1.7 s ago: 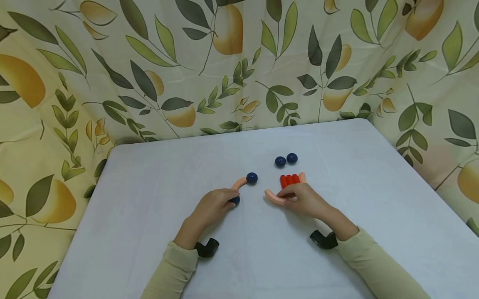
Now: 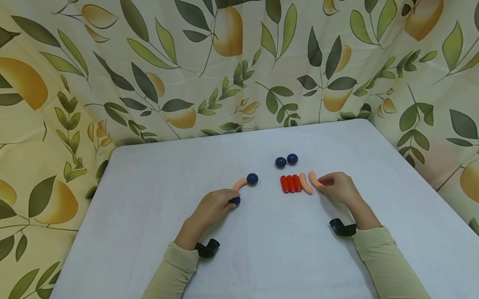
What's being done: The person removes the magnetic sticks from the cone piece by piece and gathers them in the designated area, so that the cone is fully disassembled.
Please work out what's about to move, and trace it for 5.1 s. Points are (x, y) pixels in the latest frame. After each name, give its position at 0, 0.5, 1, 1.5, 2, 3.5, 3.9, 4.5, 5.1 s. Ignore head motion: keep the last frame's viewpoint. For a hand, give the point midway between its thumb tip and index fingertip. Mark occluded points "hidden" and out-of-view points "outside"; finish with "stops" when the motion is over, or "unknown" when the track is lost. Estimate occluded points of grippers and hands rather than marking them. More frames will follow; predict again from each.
curved pink magnetic stick: (239, 184) (241, 185) (241, 185) (236, 185) (236, 185) (238, 205) stops
dark blue magnetic ball: (235, 200) (235, 202) (235, 202) (239, 202) (242, 203) (252, 213) (263, 206) (302, 163) (305, 157)
dark blue magnetic ball: (252, 179) (255, 182) (254, 181) (245, 176) (244, 176) (236, 188) stops
left hand: (246, 200) (245, 203) (246, 202) (249, 203) (250, 203) (253, 211) stops
right hand: (326, 184) (322, 186) (322, 183) (298, 187) (253, 201) (258, 213) (269, 206) (307, 164) (311, 156)

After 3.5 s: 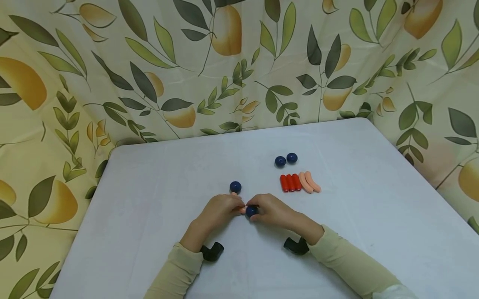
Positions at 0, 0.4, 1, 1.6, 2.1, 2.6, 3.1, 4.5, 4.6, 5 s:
curved pink magnetic stick: (237, 204) (234, 204) (235, 203) (235, 204) (234, 204) (238, 205) (239, 207) (253, 206) (258, 205) (278, 192)
dark blue magnetic ball: (251, 212) (263, 205) (302, 163) (304, 156) stops
dark blue magnetic ball: (236, 188) (232, 186) (233, 186) (233, 186) (232, 186) (233, 189) (233, 189) (240, 186) (241, 184) (250, 176)
left hand: (253, 210) (251, 210) (250, 211) (251, 210) (250, 210) (254, 210) (246, 189) (250, 184) (251, 182) (260, 174)
right hand: (257, 212) (269, 205) (307, 163) (311, 155) (309, 155) (284, 174) (257, 201) (267, 208) (270, 207) (291, 195)

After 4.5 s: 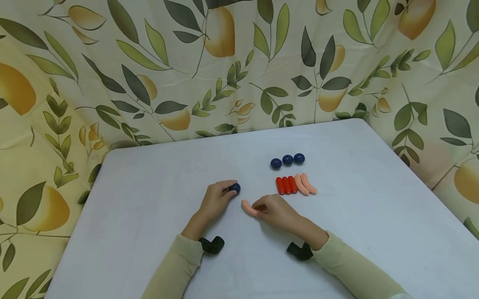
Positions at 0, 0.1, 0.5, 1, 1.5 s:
curved pink magnetic stick: (249, 209) (254, 208) (273, 195) (308, 176) hidden
dark blue magnetic ball: (235, 189) (236, 186) (245, 178) (258, 169) hidden
left hand: (245, 187) (246, 185) (256, 176) (269, 166) unknown
right hand: (262, 211) (266, 210) (287, 197) (319, 179) unknown

